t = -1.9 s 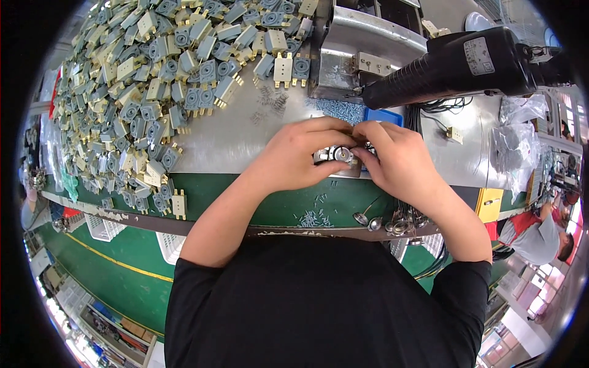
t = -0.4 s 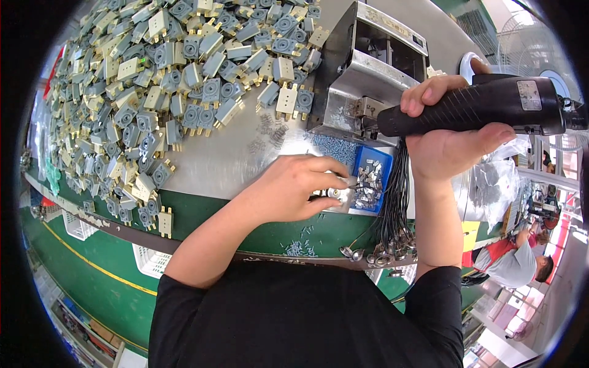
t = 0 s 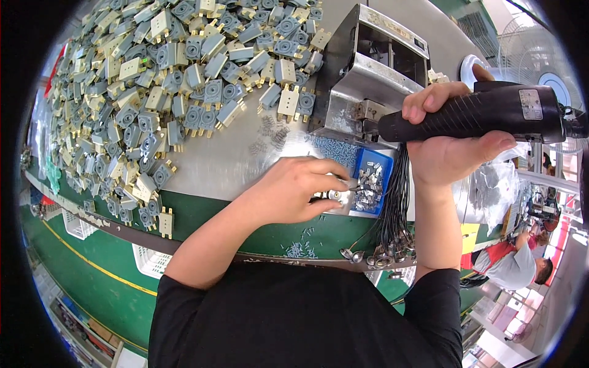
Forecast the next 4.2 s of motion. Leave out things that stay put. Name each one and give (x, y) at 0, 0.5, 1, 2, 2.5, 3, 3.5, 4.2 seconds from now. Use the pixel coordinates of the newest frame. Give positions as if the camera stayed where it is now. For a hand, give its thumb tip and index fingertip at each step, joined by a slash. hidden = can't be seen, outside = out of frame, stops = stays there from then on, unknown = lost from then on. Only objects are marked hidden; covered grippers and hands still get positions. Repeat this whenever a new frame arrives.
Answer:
black electric screwdriver: (474, 114) (472, 114) (467, 125) (457, 168) (453, 165) (456, 165) (450, 158) (452, 163)
right hand: (526, 160)/(460, 61) (522, 150)/(464, 56) (523, 166)/(454, 65) (496, 234)/(442, 95) (488, 224)/(422, 91) (493, 245)/(429, 97) (475, 218)/(414, 89) (488, 234)/(431, 97)

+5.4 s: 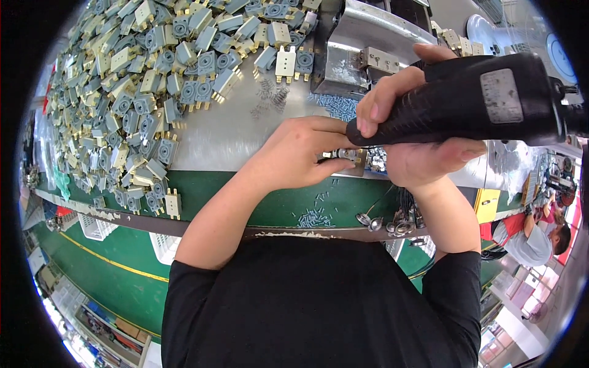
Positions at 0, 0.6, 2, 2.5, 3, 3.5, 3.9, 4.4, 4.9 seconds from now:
black electric screwdriver: (451, 107) (490, 118) (465, 118) (489, 130) (470, 154) (469, 157) (460, 156) (454, 163) (469, 154)
right hand: (484, 154)/(397, 28) (534, 210)/(474, 28) (515, 177)/(421, 37) (539, 208)/(480, 44) (519, 230)/(473, 66) (513, 234)/(470, 68) (506, 230)/(458, 68) (498, 244)/(464, 77) (516, 233)/(477, 67)

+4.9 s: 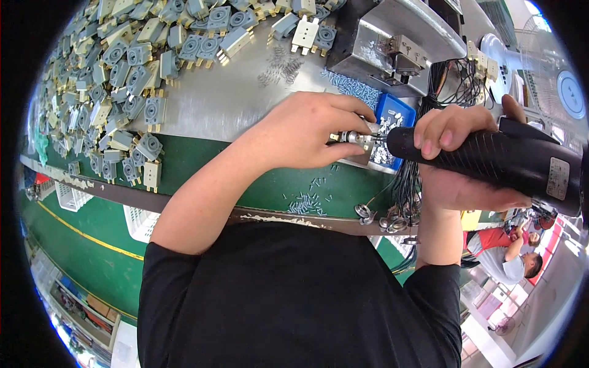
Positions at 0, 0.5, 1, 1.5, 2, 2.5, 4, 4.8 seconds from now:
black electric screwdriver: (492, 159) (489, 148) (491, 147) (488, 146) (490, 143) (490, 147) stops
right hand: (523, 240)/(512, 81) (519, 227)/(511, 83) (524, 224)/(511, 78) (517, 227)/(501, 89) (518, 225)/(498, 91) (519, 224)/(503, 78) (523, 230)/(513, 85) (521, 229)/(512, 81)

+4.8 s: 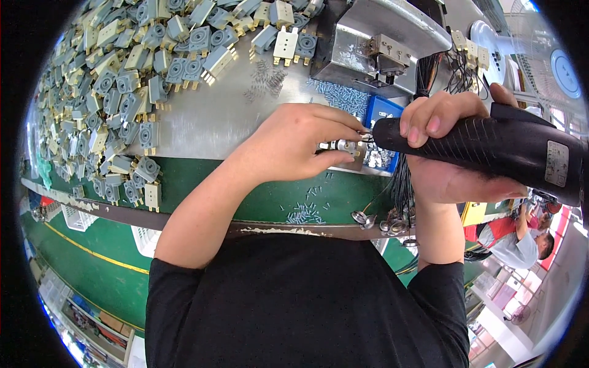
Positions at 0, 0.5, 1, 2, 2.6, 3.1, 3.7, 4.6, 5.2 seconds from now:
black electric screwdriver: (486, 146) (496, 169) (499, 190) (514, 203) (513, 205) (512, 206) (510, 209) (492, 186) (494, 204)
small silver screw: hidden (358, 131) (361, 134) (439, 163) (459, 228) (469, 256) (461, 250) hidden hidden
left hand: (342, 158)/(354, 139) (342, 163)/(358, 136) (357, 154)/(359, 134) (419, 174)/(443, 118) (438, 229)/(473, 177) (454, 257)/(486, 220) (451, 242)/(470, 226) (158, 204)/(155, 204) (271, 221)/(267, 217)
right hand: (521, 228)/(500, 69) (567, 228)/(552, 94) (529, 258)/(528, 170) (534, 249)/(534, 156) (531, 249)/(530, 157) (530, 250)/(529, 157) (527, 258)/(529, 163) (527, 235)/(499, 180) (531, 261)/(521, 149)

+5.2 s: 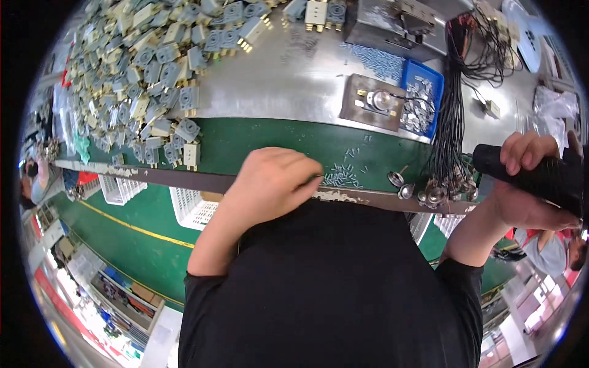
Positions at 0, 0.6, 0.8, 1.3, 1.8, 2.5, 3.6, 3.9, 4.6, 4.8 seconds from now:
black electric screwdriver: (534, 177) (541, 151) (541, 112) (528, 78) (524, 73) (510, 7) (513, 87) (510, 97) (502, 119) (502, 120)
thermostat switch with round metal capsule: (378, 100) (378, 100) (378, 100) (378, 100) (386, 111) (390, 111) (388, 108) stops
left hand: (312, 179)/(308, 173) (368, 111)/(371, 81) (378, 126)/(384, 83) (367, 115)/(368, 64) (387, 125)/(391, 102) (383, 124)/(392, 102) (387, 117)/(394, 100) (389, 117)/(394, 101) (382, 117)/(395, 99) (384, 118)/(395, 99)

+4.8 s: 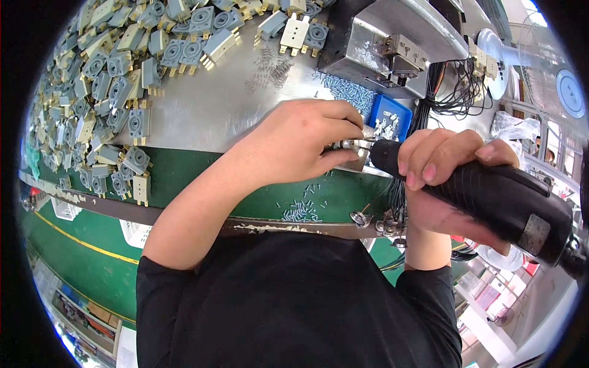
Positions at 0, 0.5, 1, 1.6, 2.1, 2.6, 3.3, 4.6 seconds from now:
black electric screwdriver: (479, 190) (524, 121) (512, 87) (510, 86) (499, 170) (480, 178) (471, 188) (473, 133)
thermostat switch with round metal capsule: (348, 144) (345, 145) (347, 146) (347, 147) (349, 145) (345, 147) hidden (355, 172)
left hand: (344, 156)/(358, 137) (347, 158)/(355, 137) (344, 160)/(356, 139) (347, 161)/(357, 140) (351, 156)/(359, 135) (344, 158)/(354, 135) (338, 155)/(356, 136) (355, 182)/(361, 167)
right hand: (494, 282)/(494, 150) (569, 209)/(556, 64) (568, 162)/(528, 31) (571, 158)/(518, 19) (553, 258)/(532, 63) (517, 277)/(517, 81) (480, 296)/(487, 127) (401, 191)/(418, 143)

